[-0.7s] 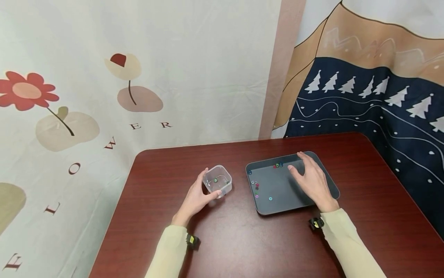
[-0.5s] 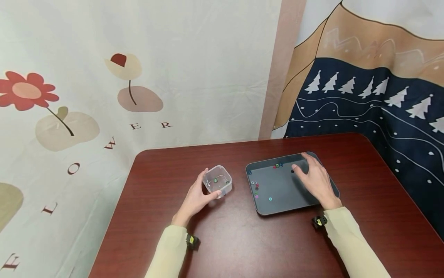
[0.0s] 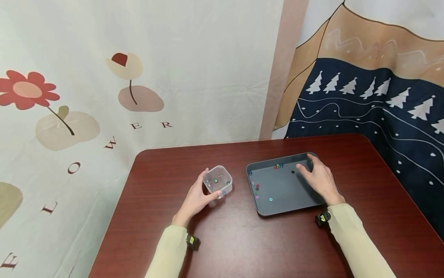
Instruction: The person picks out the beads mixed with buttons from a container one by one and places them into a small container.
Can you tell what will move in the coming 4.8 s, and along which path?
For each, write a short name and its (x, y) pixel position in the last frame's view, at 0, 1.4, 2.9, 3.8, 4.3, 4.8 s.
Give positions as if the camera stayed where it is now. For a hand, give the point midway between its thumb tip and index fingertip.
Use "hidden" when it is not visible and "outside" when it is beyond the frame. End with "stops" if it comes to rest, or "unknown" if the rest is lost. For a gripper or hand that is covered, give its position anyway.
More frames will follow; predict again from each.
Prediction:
right hand: (298, 159) (297, 159) (290, 161) (288, 151) (282, 160) (281, 165)

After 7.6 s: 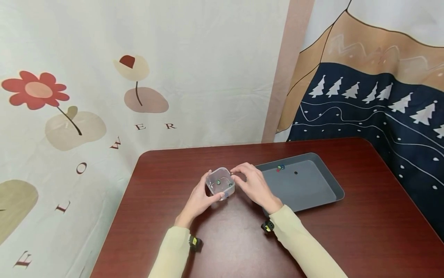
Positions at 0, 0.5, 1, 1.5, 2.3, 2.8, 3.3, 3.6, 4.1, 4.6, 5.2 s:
dark bead: (231, 174) (222, 179) (226, 180) (230, 182) stops
right hand: (226, 175) (216, 180) (217, 180) (245, 169) (276, 165) (278, 168) (276, 169) (276, 169) (276, 171) stops

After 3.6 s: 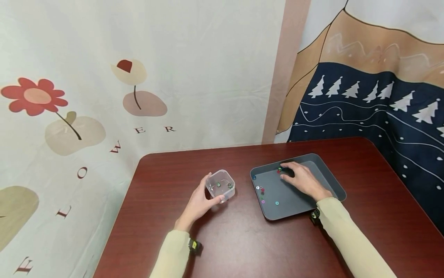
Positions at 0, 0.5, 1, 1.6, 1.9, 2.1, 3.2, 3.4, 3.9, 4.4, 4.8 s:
dark blue bead: (283, 169) (283, 169) (283, 172) (283, 173) (283, 173) (283, 171) (260, 174) (253, 176) (232, 178) (225, 179) (224, 180)
right hand: (276, 171) (276, 173) (277, 175) (277, 175) (277, 174) (278, 173) (254, 176) (247, 178) (225, 181) (218, 181) (217, 183)

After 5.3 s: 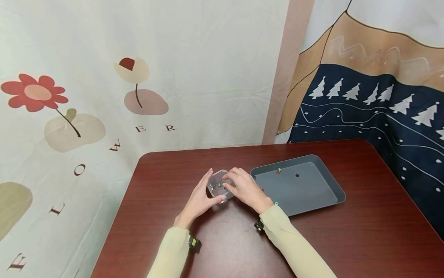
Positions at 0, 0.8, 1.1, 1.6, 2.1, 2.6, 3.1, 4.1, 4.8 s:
right hand: (217, 183) (243, 169) (255, 163) (270, 160) (272, 167) (272, 171) (272, 173) stops

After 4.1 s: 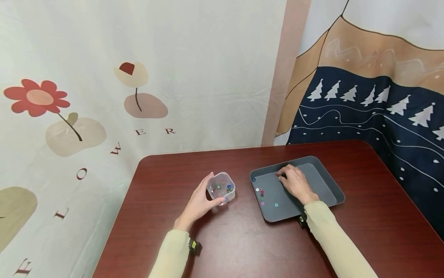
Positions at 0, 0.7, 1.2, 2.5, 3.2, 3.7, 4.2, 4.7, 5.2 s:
green bead: (279, 175) (279, 173) (273, 174) (233, 180) (222, 184) stops
right hand: (273, 177) (273, 175) (267, 175) (226, 182) (214, 186) (215, 186) (235, 174) (250, 173) (251, 178)

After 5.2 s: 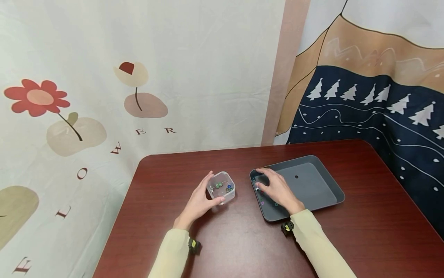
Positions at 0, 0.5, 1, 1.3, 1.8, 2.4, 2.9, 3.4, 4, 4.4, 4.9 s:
light blue bead: (254, 178) (254, 178) (254, 178) (255, 182) (256, 184) (256, 185) (257, 184) (254, 181) (241, 181) (228, 182) (223, 182)
right hand: (250, 177) (248, 181) (249, 183) (249, 185) (249, 187) (250, 189) (251, 186) (248, 184) (234, 183) (222, 184) (216, 184)

